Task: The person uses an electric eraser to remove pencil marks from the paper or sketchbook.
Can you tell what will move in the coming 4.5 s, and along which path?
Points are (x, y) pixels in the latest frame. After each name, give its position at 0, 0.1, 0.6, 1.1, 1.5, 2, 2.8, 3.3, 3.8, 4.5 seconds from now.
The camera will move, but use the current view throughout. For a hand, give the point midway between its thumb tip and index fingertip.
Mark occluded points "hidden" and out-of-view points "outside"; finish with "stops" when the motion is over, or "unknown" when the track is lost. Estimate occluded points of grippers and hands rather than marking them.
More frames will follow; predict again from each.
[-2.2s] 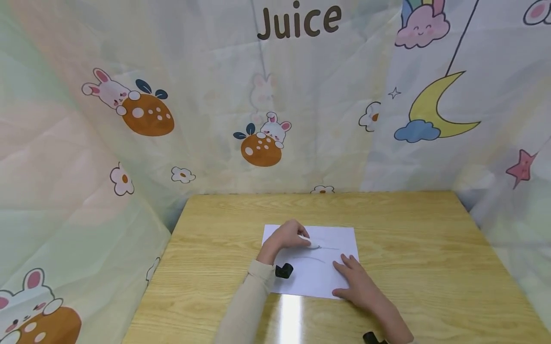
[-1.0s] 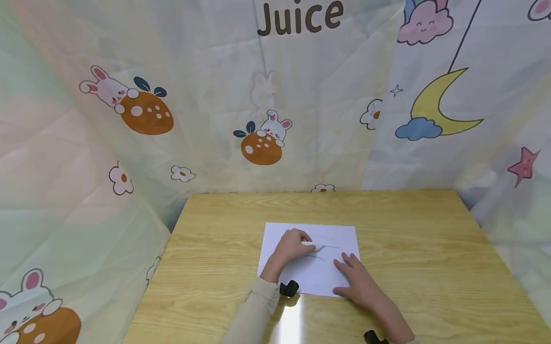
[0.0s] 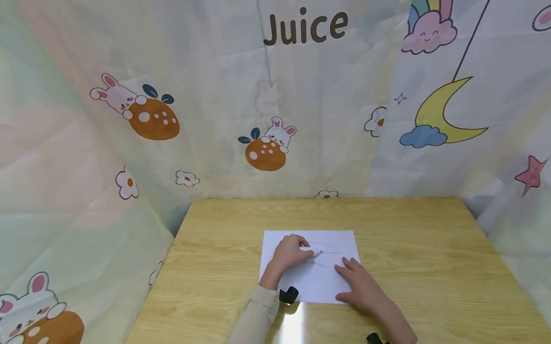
white electric eraser: (309, 250) (308, 249) (310, 250) (312, 250) (309, 253) (305, 248) (314, 240) stops
left hand: (312, 252) (312, 252) (314, 253) (316, 253) (313, 255) (309, 249) (319, 245) stops

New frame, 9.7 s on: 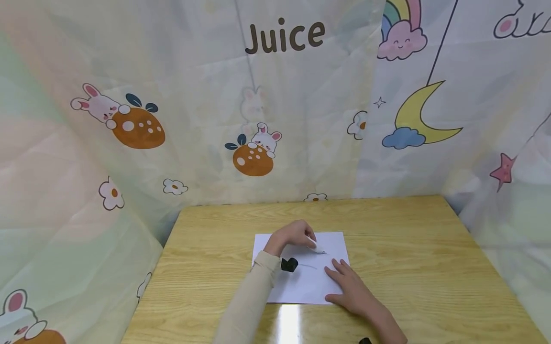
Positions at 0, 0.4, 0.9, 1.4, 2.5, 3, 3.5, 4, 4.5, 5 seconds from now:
white electric eraser: (314, 244) (316, 244) (317, 244) (315, 246) (313, 251) (315, 251) (314, 253) (305, 252) (281, 256) (267, 260)
left hand: (317, 247) (318, 246) (319, 248) (318, 249) (319, 252) (320, 254) (319, 255) (310, 254) (287, 258) (273, 263)

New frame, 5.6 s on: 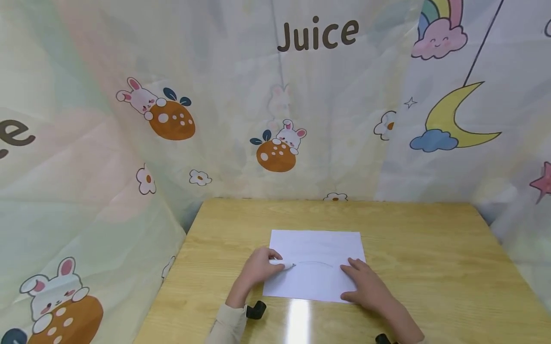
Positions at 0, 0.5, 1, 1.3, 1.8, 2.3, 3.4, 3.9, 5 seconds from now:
white electric eraser: (280, 263) (282, 261) (286, 259) (285, 259) (284, 258) (288, 254) stops
left hand: (286, 266) (288, 263) (291, 263) (291, 262) (289, 260) (292, 257) (293, 259) stops

